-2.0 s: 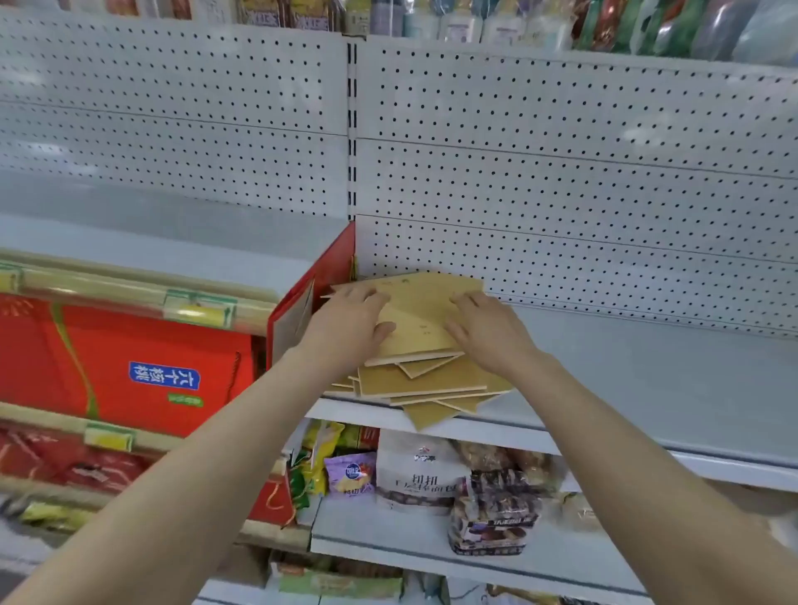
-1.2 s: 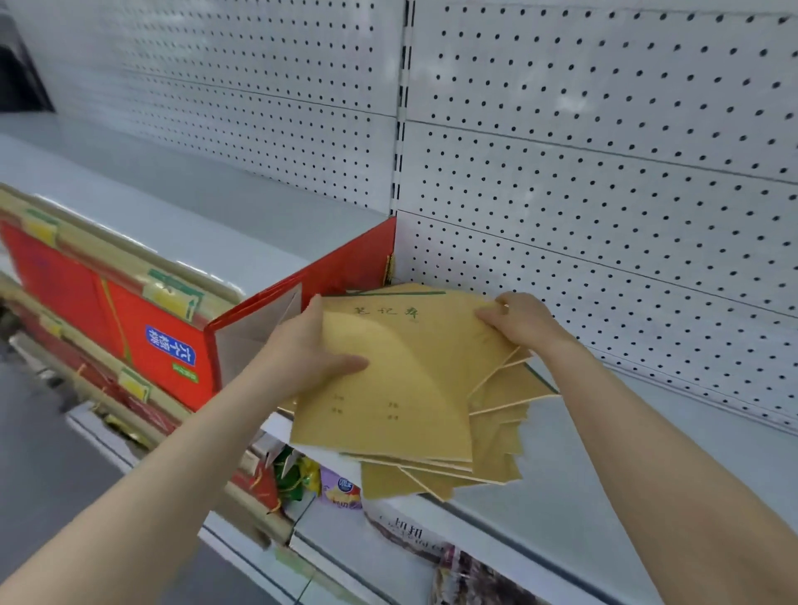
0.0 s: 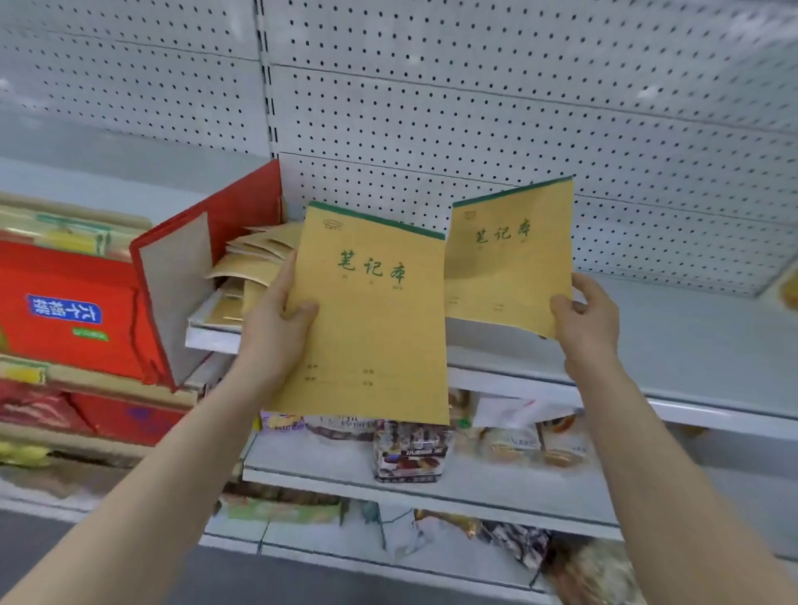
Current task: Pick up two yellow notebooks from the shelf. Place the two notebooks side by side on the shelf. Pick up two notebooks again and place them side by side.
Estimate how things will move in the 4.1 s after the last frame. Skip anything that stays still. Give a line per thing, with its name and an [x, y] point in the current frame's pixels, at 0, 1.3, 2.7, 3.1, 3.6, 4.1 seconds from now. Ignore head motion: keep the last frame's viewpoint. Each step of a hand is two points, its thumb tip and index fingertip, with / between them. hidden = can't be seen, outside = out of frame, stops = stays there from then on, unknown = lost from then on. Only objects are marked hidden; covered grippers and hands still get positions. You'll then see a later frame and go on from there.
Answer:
large yellow notebook with green binding: [370, 318] [619, 318] [611, 310] stops
large yellow notebook with green binding: [509, 258] [686, 339] hidden hidden hidden hidden
small yellow notebook: hidden [324, 247] [324, 247] [330, 248] [419, 219] [429, 247]
small yellow notebook: hidden hidden hidden [277, 241] [348, 247] [353, 252]
left hand: [311, 298]/[292, 245] [576, 296]/[575, 258] [388, 300]/[380, 275] [287, 269]/[279, 254] [335, 224]/[322, 212] [351, 238]/[330, 186]
right hand: [559, 298]/[564, 274] [673, 300]/[658, 309] [495, 271]/[491, 258] [351, 248]/[374, 235] [440, 216]/[448, 203] [443, 248]/[444, 250]

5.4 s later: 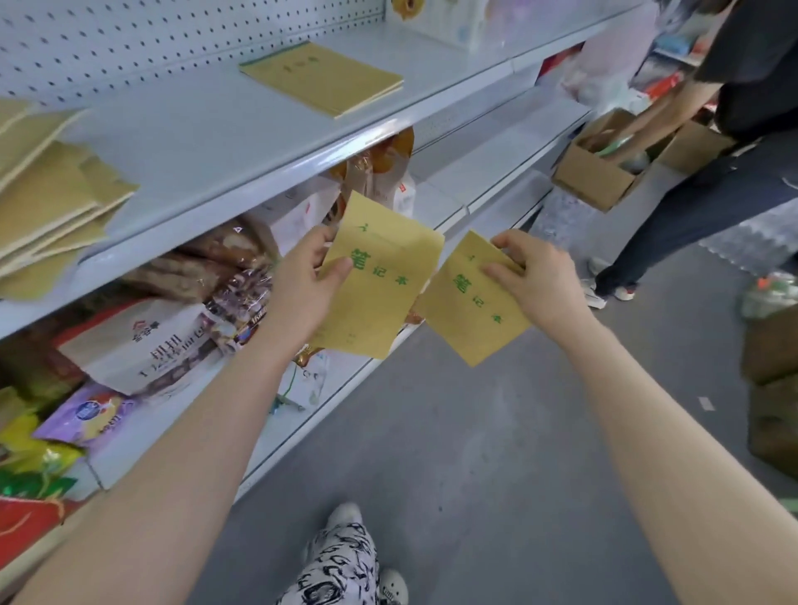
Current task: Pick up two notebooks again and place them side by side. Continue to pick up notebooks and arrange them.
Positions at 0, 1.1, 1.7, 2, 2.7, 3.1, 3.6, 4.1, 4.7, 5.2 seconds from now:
small yellow notebook: [474, 298] [454, 66] [425, 50] [411, 58] [441, 60] hidden hidden hidden hidden hidden
small yellow notebook: [374, 276] [388, 37] [364, 16] [366, 21] [403, 58] [412, 59] [404, 58] [405, 57] [397, 56] [397, 56]
left hand: [349, 256]/[349, 235] [363, 24]/[360, 7] outside [344, 4]/outside [376, 68]/[353, 61] [374, 70]/[352, 61] [402, 49]/[376, 54] [422, 66]/[388, 50] [360, 56]/[337, 50] [268, 135]/[228, 125]
right hand: [484, 263]/[487, 253] [462, 21]/[452, 16] [411, 4]/[403, 6] [389, 14]/[377, 17] [405, 15]/[385, 10] [401, 21]/[388, 13] [390, 41]/[389, 30] [384, 34]/[380, 36] [366, 23]/[354, 19] [290, 75]/[261, 61]

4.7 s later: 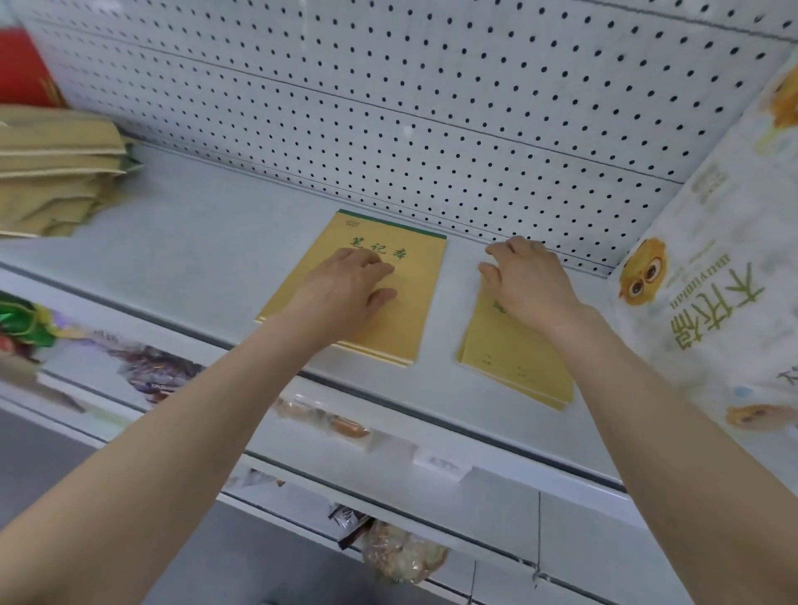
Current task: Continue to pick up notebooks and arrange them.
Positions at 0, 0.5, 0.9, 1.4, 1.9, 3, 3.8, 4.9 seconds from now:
small yellow notebook: hidden [14, 114] [14, 114] [14, 114] [33, 109] [82, 147] [6, 190] outside
large yellow notebook with green binding: hidden [40, 143] [40, 143] [40, 143] [40, 143] [1, 131] outside outside
left hand: [391, 289]/[389, 264] [47, 280]/[50, 245] outside outside outside outside outside outside
right hand: [486, 263]/[494, 249] [172, 248]/[187, 218] outside outside [51, 123]/[35, 116] [65, 144]/[92, 143] outside/[5, 177] outside

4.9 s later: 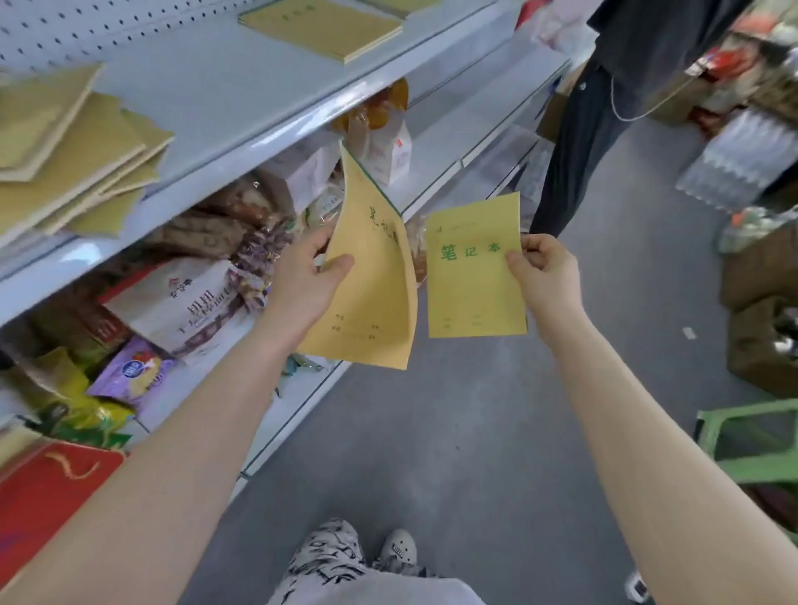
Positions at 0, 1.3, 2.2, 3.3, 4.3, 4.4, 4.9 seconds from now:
small yellow notebook: [475, 267] [482, 48] outside outside stops
large yellow notebook with green binding: [368, 268] [430, 45] outside [335, 26] [315, 25] [314, 28] [299, 25]
left hand: [350, 257]/[356, 231] [422, 29]/[429, 4] outside [353, 34]/[311, 31] [343, 50]/[301, 35] [338, 55]/[303, 37] [256, 58]/[217, 45]
right hand: [512, 252]/[510, 245] [505, 20]/[507, 13] outside [345, 3]/outside [321, 1]/[329, 6] outside/[320, 5] outside

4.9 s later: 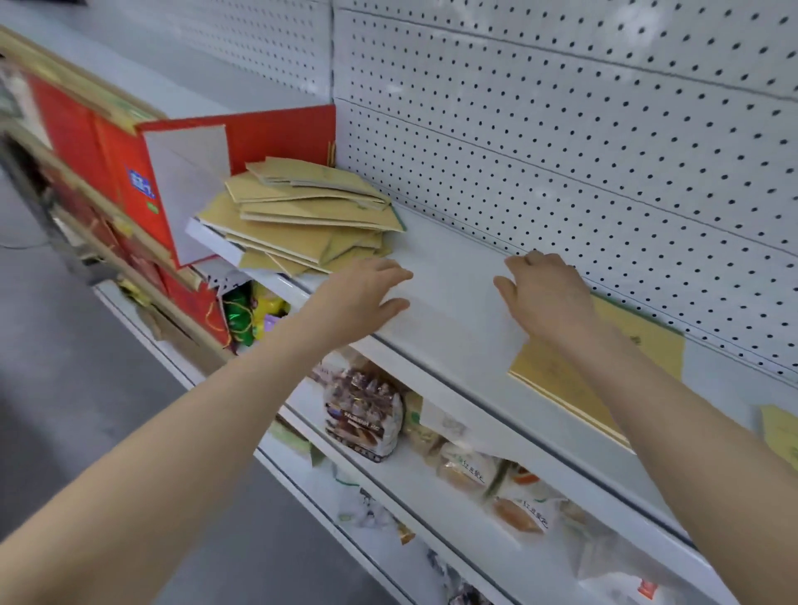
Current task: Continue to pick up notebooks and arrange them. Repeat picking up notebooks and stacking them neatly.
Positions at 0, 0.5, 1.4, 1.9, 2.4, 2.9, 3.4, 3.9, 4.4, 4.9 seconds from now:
small yellow notebook: [318, 176] [318, 176] [326, 165] [367, 186] [371, 181] [281, 238] [132, 373] [136, 512] [334, 507] [580, 499]
small yellow notebook: hidden hidden [314, 186] [334, 185] [334, 174] [273, 205] [188, 297] [217, 401] [367, 390] [536, 368]
left hand: [407, 299]/[409, 270] [227, 200]/[240, 179] [282, 164]/[293, 161] [335, 169]/[327, 174] [327, 147]/[337, 146] [266, 163]/[284, 168] [182, 253]/[193, 257] [212, 352]/[222, 358] [359, 333]/[369, 337] [515, 309]/[536, 313]
right hand: [502, 274]/[515, 261] [343, 194]/[361, 193] [349, 163]/[363, 154] [402, 211]/[406, 193] [403, 203]/[416, 199] [333, 247]/[330, 241] [161, 397]/[172, 393] [179, 549]/[194, 544] [409, 539]/[410, 526] [695, 517]/[679, 507]

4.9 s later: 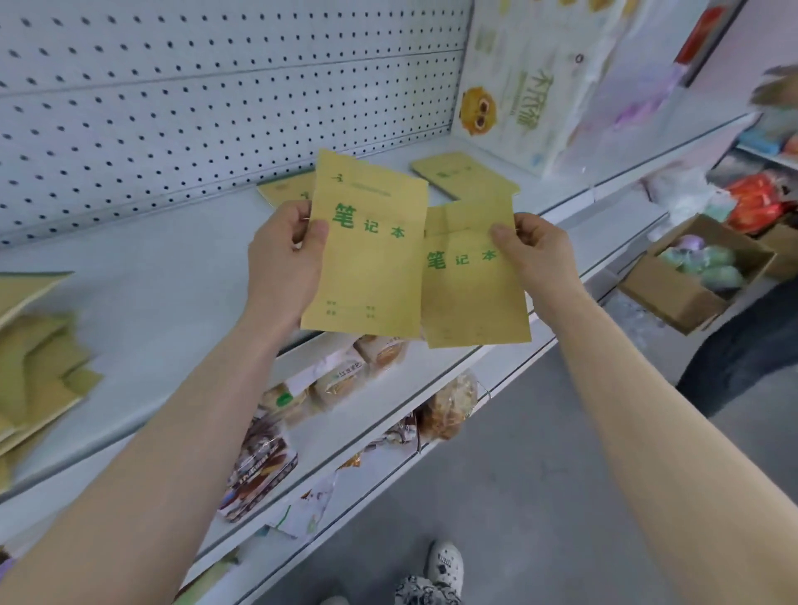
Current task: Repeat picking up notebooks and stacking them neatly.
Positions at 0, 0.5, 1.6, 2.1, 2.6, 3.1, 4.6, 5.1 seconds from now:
small yellow notebook: [474, 272] [507, 183] hidden [620, 105] [620, 105] hidden hidden hidden
small yellow notebook: [367, 246] [403, 185] [441, 154] [469, 145] [459, 174] [472, 176] [459, 180] [464, 178]
left hand: [315, 221]/[330, 210] [365, 167]/[377, 158] [418, 131]/[419, 129] [473, 193]/[444, 174] [466, 199]/[443, 176] [494, 204]/[467, 185] [480, 203]/[453, 186] [493, 188]/[452, 182]
right hand: [496, 226]/[488, 229] [511, 148]/[506, 151] [457, 123]/[446, 124] [487, 127]/[477, 132] [479, 144]/[461, 133] [481, 164]/[495, 169] [445, 149]/[436, 153] [464, 142]/[459, 141]

